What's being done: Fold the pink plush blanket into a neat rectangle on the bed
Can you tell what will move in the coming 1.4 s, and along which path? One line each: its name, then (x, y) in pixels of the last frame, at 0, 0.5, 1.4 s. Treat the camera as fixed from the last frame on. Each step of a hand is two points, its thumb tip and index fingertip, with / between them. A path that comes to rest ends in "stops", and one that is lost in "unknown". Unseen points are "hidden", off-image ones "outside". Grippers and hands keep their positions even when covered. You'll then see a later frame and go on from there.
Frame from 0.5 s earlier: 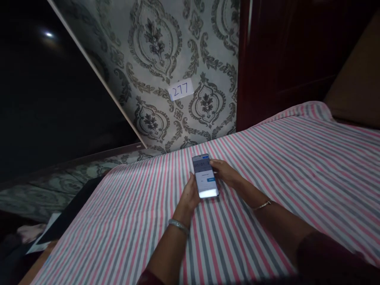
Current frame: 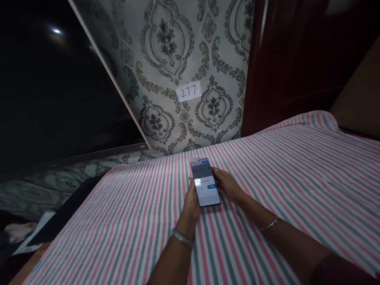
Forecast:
right hand: (212, 168)/(204, 173) (210, 187)/(204, 180) (210, 188)/(207, 182)

